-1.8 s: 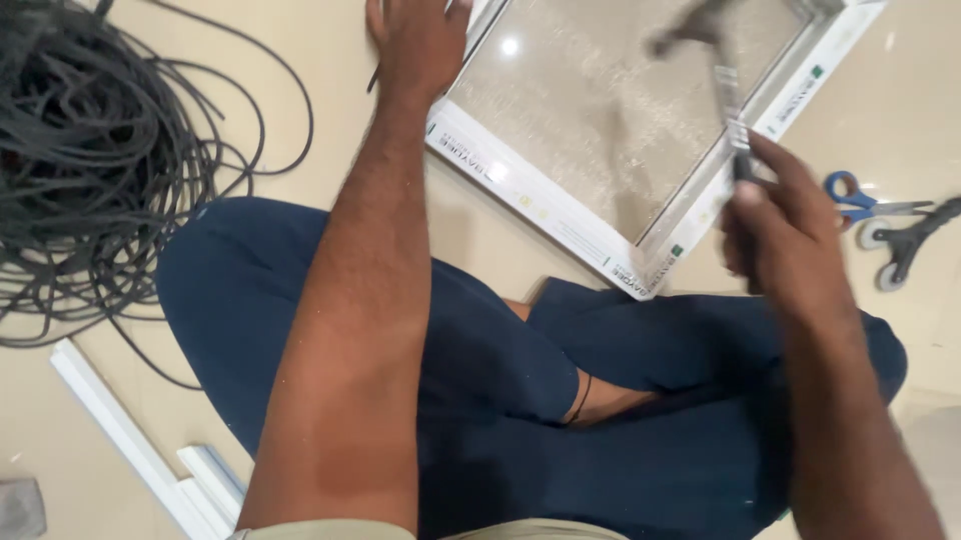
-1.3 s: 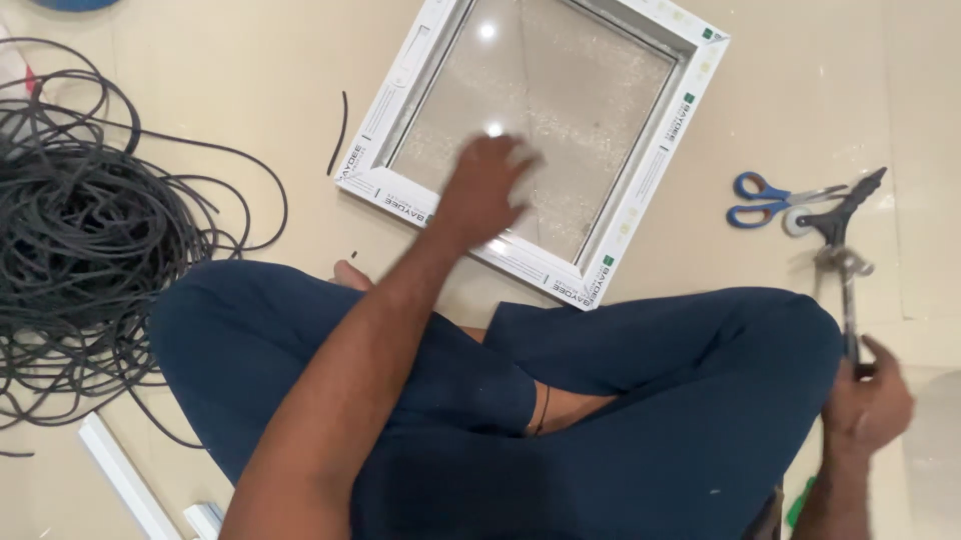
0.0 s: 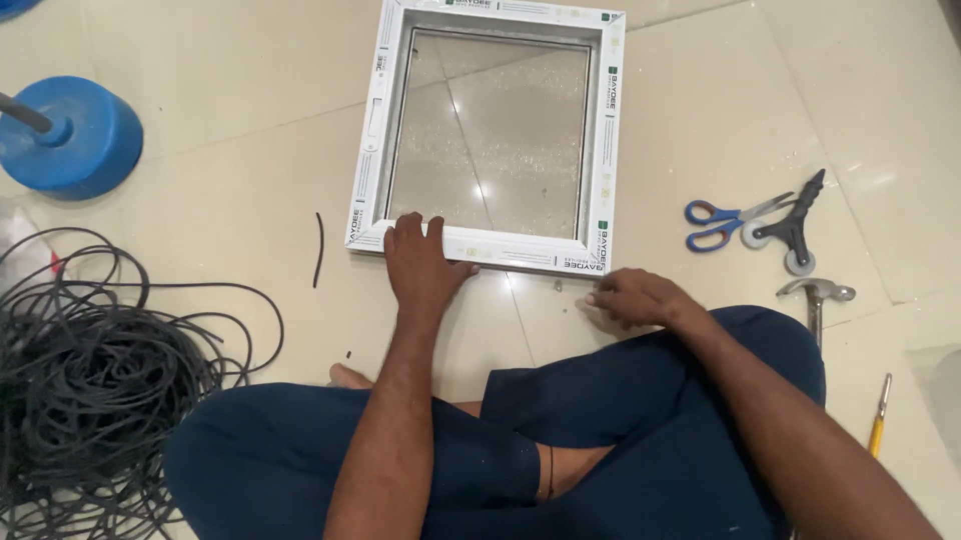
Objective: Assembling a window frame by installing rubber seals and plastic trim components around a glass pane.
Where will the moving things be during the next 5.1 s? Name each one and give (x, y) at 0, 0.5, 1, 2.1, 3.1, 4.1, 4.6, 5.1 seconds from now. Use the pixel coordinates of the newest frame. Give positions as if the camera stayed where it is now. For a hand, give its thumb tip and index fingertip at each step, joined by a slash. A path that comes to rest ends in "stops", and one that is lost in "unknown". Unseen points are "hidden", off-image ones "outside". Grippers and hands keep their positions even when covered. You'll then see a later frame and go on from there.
white window frame with glass pane: (490, 132) (523, 133) (518, 159) (440, 203) (526, 257) stops
white plastic trim strip: outside outside outside outside outside outside (364, 345) (530, 302)
left hand: (475, 271)/(437, 221) (540, 266)/(516, 240) (479, 238)/(421, 203) (559, 308)/(530, 253) (472, 328)/(455, 296) outside (441, 355)/(457, 327) (566, 304)/(582, 291)
right hand: (591, 296)/(602, 302) (633, 234)/(638, 221) (643, 219)/(684, 173) (605, 255)/(607, 245) (540, 335)/(541, 307) unknown

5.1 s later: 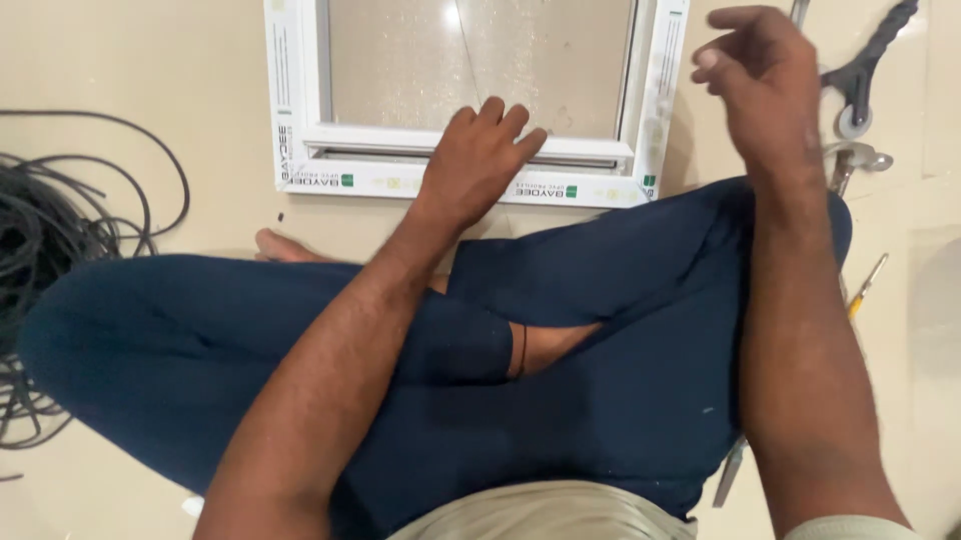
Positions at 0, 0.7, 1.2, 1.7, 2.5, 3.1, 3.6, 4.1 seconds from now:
claw hammer: (848, 168) (848, 168) (848, 168) (848, 168) (848, 168) (840, 170) (836, 171) (723, 61)
white plastic trim strip: (466, 144) (463, 148) (456, 157) (459, 150) (449, 148) (430, 158) (463, 151) (473, 186)
left hand: (513, 146)/(533, 128) (526, 149)/(537, 133) (518, 152)/(532, 135) (523, 189)/(528, 140) (484, 184)/(510, 144) (504, 216)/(518, 146) (530, 199)/(536, 134) (539, 220)/(539, 176)
right hand: (708, 60)/(713, 25) (603, 137)/(598, 93) (561, 169)/(555, 136) (556, 169)/(549, 136) (566, 140)/(557, 115) (784, 119)/(808, 98) (845, 223)/(834, 209) (754, 141)/(750, 102)

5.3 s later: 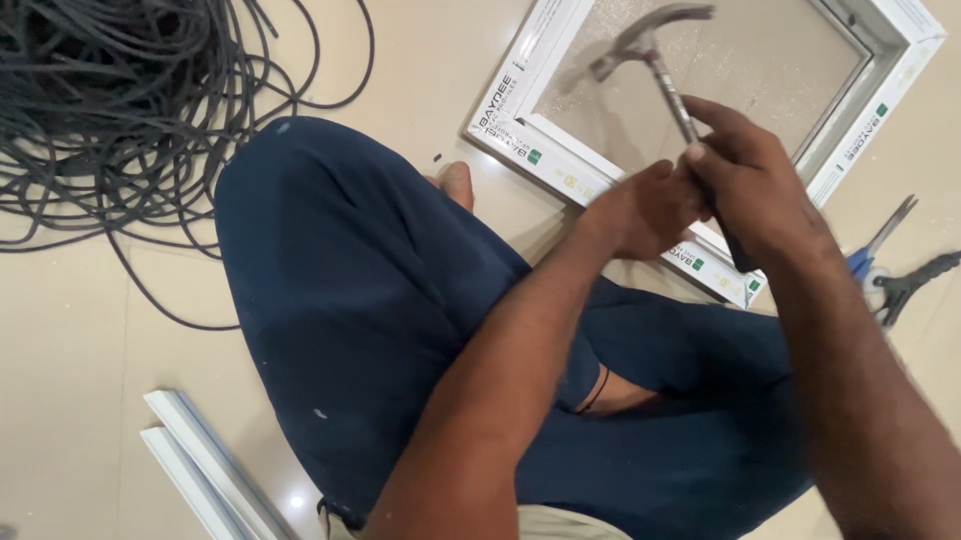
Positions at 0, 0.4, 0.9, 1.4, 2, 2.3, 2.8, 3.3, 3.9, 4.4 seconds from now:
claw hammer: (683, 120) (752, 149) (759, 145) (683, 122) (674, 130) (669, 131) (694, 103) (659, 137) (840, 190) (823, 309)
white plastic trim strip: (638, 195) (633, 193) (642, 186) (645, 190) (649, 197) (646, 196) (641, 188) (637, 189) (636, 168) (663, 166)
left hand: (690, 249)/(698, 209) (689, 231)/(688, 215) (689, 231)/(694, 218) (690, 236)/(701, 218) (695, 234)/(698, 222) (693, 236)/(699, 217) (684, 238)/(701, 210) (677, 235)/(689, 202) (689, 239)/(712, 187) (695, 244)/(728, 171)
right hand: (694, 150)/(682, 108) (753, 183)/(752, 138) (758, 177)/(759, 132) (697, 144)/(679, 102) (700, 151)/(682, 110) (694, 154)/(672, 107) (703, 154)/(688, 99) (686, 166)/(669, 116) (812, 223)/(832, 163) (823, 322)/(846, 291)

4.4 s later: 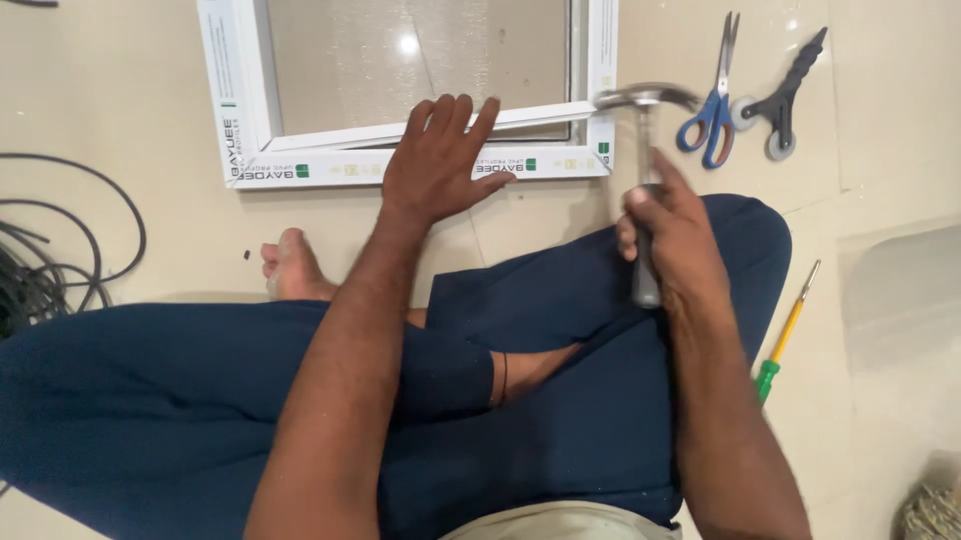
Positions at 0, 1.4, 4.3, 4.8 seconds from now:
claw hammer: (647, 177) (671, 150) (476, 133) (377, 137)
white plastic trim strip: (431, 131) (418, 150) (443, 173) (443, 173)
left hand: (510, 180)/(489, 102) (493, 194)/(477, 140) unknown
right hand: (644, 193)/(664, 147) (658, 175)/(681, 123) (527, 158)/(509, 116) (444, 175)/(409, 116)

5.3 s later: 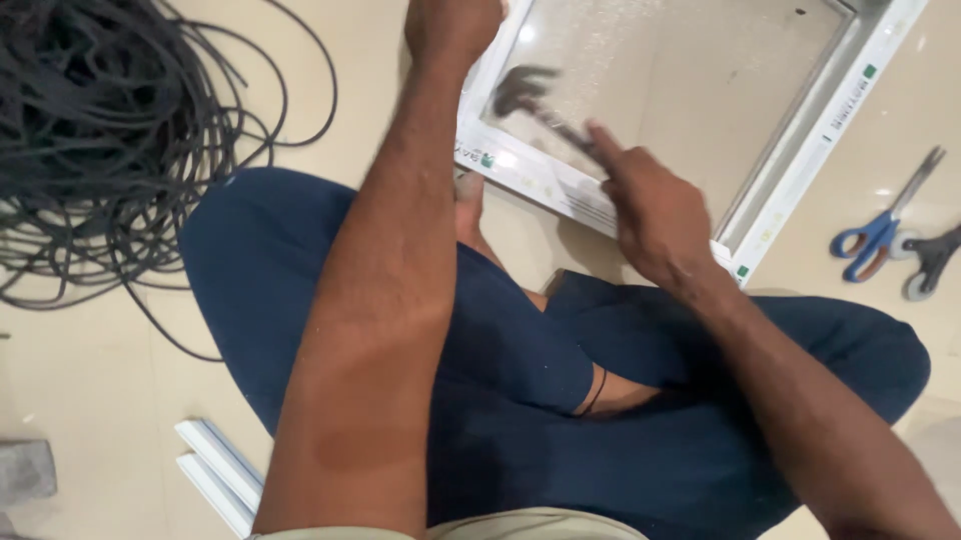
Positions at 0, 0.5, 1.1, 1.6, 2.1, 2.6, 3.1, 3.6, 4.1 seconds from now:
white window frame with glass pane: hidden (673, 103) (811, 74) (712, 33) outside outside outside outside outside
claw hammer: (578, 143) outside outside outside (877, 110) stops
right hand: (612, 191)/(595, 129) outside outside (944, 217)/(949, 191) (724, 137)/(772, 100) (751, 140)/(873, 105) outside outside (611, 62)/(613, 29)

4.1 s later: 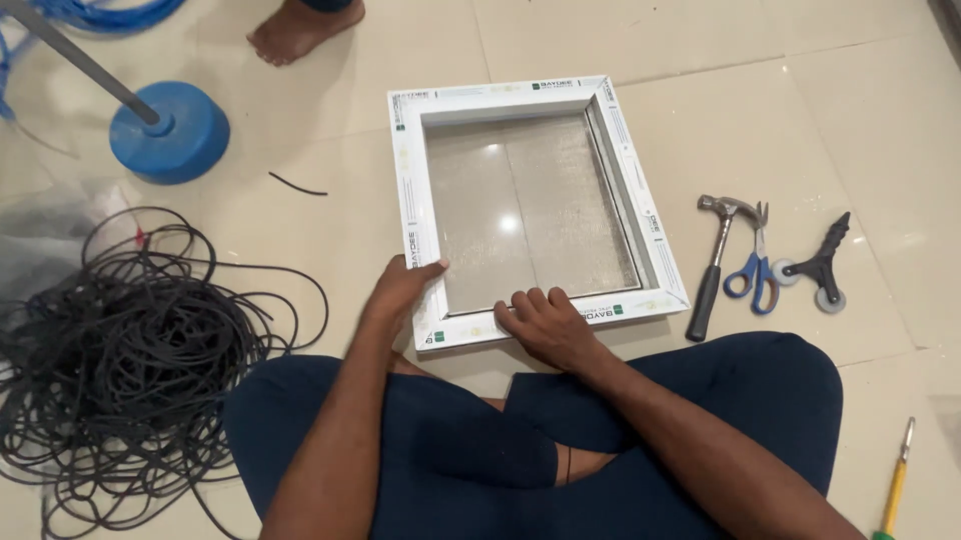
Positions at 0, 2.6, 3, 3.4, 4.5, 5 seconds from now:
white window frame with glass pane: (529, 210) (579, 218) (579, 218) (579, 218) (585, 207) (456, 302)
white plastic trim strip: hidden outside outside (434, 330) (474, 227) (328, 313)
left hand: (440, 260)/(432, 260) outside outside (558, 294)/(541, 269) (470, 247)/(472, 220) (389, 336)/(352, 329)
right hand: (512, 317)/(505, 304) (544, 315)/(542, 292) (517, 347)/(501, 307) (567, 325)/(552, 285) (644, 289)/(638, 244) unknown

